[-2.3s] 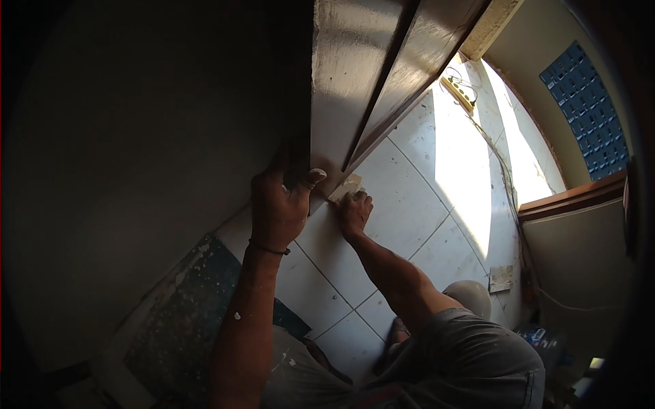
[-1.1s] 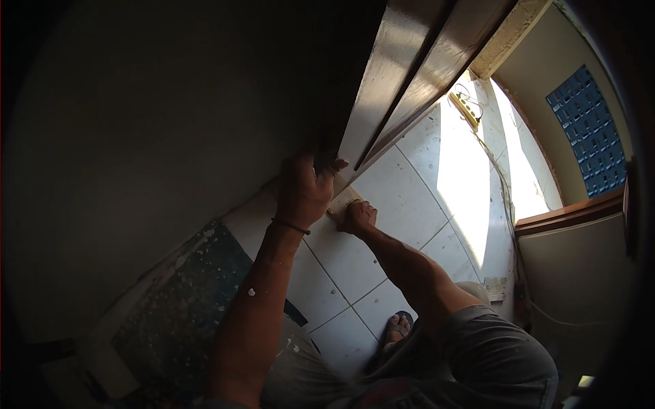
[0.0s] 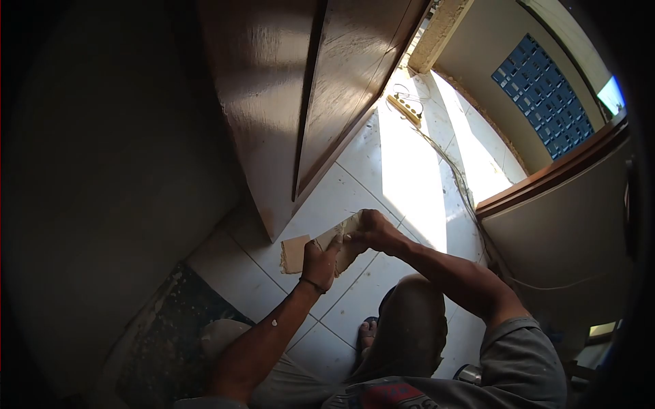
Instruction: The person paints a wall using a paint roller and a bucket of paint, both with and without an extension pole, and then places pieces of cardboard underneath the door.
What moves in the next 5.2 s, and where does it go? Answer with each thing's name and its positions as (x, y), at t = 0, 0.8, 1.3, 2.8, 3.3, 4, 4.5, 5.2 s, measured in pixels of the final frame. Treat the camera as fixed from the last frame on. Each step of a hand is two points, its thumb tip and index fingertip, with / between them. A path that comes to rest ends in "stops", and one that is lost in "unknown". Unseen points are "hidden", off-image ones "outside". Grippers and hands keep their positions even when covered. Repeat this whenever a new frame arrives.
dark brown wooden door: (312, 92) (312, 92) (312, 92) (312, 92) (312, 92) (312, 92) (312, 92) (372, 157)
torn cardboard piece with tape: (341, 242) (353, 242) (369, 232) (384, 241) (383, 252) (378, 244) (359, 243) (328, 281)
left hand: (341, 236)/(342, 234) (350, 240)/(342, 243) (371, 230)/(364, 234) (369, 223)/(361, 223) (379, 227)/(379, 234) (363, 230)/(369, 231) (354, 239)/(350, 233) (326, 257)/(279, 209)
right hand: (346, 237)/(354, 227) (358, 243)/(369, 233) (376, 229)/(383, 222) (390, 201)/(387, 212) (379, 216)/(376, 225) (375, 218)/(386, 222) (365, 237)/(370, 222) (320, 268)/(320, 267)

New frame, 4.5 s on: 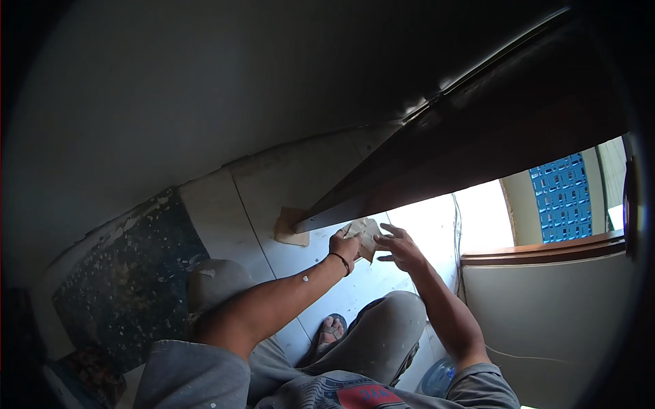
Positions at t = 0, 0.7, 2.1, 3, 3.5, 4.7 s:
dark brown wooden door: (486, 128) (466, 144) (396, 95) (416, 128) (421, 134) (422, 137)
torn cardboard piece with tape: (364, 237) (315, 263) hidden hidden hidden hidden
left hand: (362, 232)/(359, 225) (346, 235)/(327, 167) (306, 189)/(302, 144) (314, 203)/(308, 140) (316, 206)/(311, 139) (317, 209)/(315, 147)
right hand: (375, 233)/(382, 222) (313, 248)/(312, 247) (282, 237)/(278, 222) (283, 242)/(281, 229) (286, 239)/(286, 228) (290, 224)/(288, 230)

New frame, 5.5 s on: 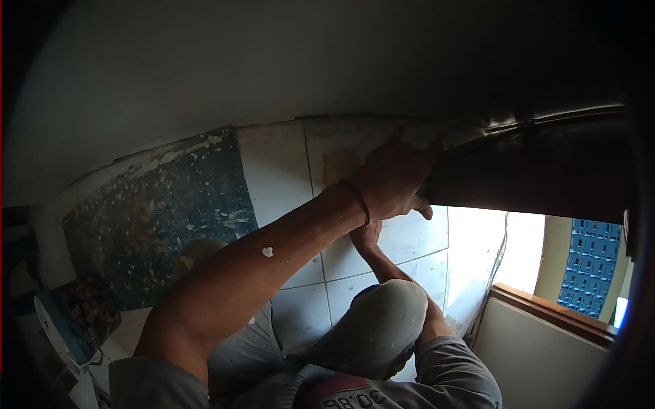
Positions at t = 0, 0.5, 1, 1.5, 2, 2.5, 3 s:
dark brown wooden door: (522, 174) (508, 155) (491, 120) (487, 115) (490, 109) stops
torn cardboard piece with tape: hidden (354, 204) (356, 183) (356, 182) (350, 176) (344, 170) (344, 169)
left hand: (424, 211)/(443, 136) (420, 188)/(432, 114) (407, 164)/(406, 123) (390, 156)/(384, 100) (371, 182)/(347, 172) (392, 165)/(369, 164) (383, 146)/(359, 139)
right hand: (347, 216)/(357, 197) (344, 201)/(358, 190) (351, 179)/(362, 173) (351, 188)/(368, 174) (351, 190)/(362, 176) (350, 191)/(366, 175) (353, 190)/(368, 175)

